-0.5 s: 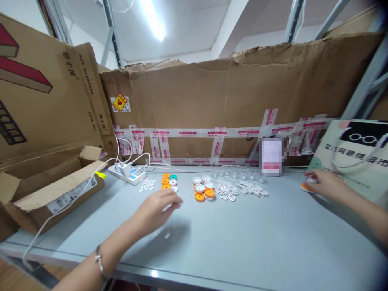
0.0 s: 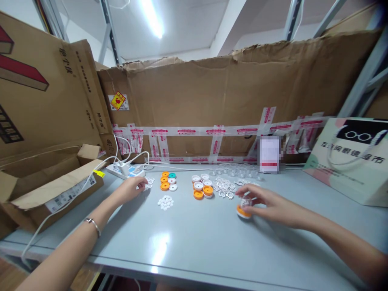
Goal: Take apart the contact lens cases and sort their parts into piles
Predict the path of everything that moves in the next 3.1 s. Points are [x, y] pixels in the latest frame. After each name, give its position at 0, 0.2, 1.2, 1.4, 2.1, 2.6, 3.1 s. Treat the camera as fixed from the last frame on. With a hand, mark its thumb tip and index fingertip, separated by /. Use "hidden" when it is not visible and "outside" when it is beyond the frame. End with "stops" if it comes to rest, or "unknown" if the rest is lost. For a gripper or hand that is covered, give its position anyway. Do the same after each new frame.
orange lens case cap with white basket: [244, 212] [230, 214] [202, 211] stops
clear plastic lens case cup: [246, 202] [232, 203] [205, 202] [206, 200] [237, 168] [227, 172] hidden
left hand: [145, 187]/[148, 186] [143, 187]/[147, 185] [206, 215]/[203, 210] [207, 215]/[203, 210] stops
right hand: [243, 208]/[237, 198] [231, 211]/[224, 200] [201, 208]/[202, 197] [206, 204]/[201, 193] [234, 166]/[235, 161] [225, 173]/[224, 169] [208, 199]/[211, 196]

